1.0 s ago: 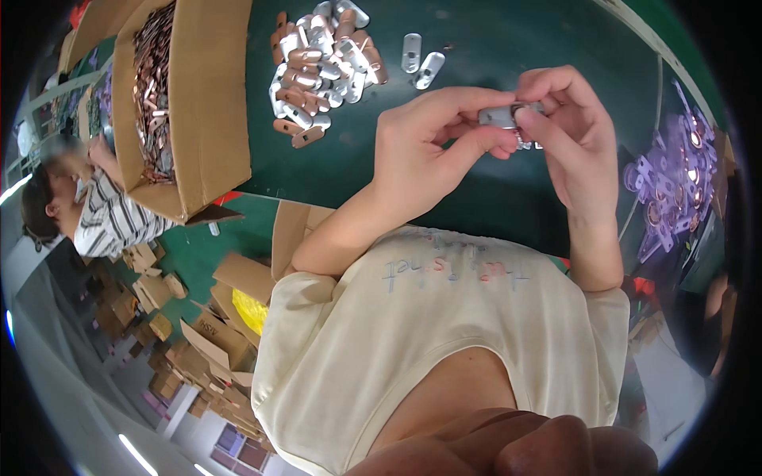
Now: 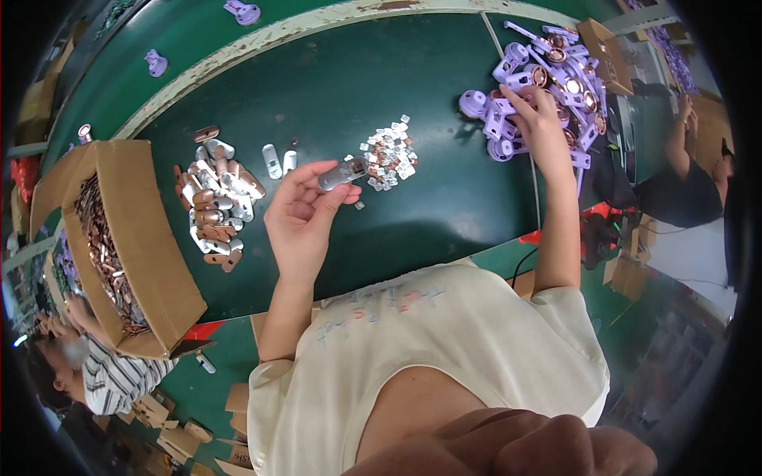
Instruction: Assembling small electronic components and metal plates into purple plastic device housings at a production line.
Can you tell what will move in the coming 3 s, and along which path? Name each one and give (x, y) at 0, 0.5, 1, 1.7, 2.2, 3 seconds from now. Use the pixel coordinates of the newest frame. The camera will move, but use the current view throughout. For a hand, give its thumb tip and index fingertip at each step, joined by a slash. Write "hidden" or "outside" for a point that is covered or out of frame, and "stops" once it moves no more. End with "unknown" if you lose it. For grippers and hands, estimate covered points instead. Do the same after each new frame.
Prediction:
purple plastic housing: hidden (508, 105) (380, 185) (377, 183) hidden hidden
oval metal plate: (272, 161) (272, 161) (272, 161) (272, 161) (272, 161) (305, 165)
left hand: (339, 189)/(330, 163) (345, 194)/(332, 167) (342, 211)/(334, 174) (347, 200)/(337, 175) (287, 153)/(257, 148) (287, 177)/(281, 160)
right hand: (520, 118)/(508, 90) (515, 88)/(487, 79) (404, 194)/(377, 160) (388, 195)/(372, 164) (293, 54)/(305, 47) (358, 151)/(353, 143)

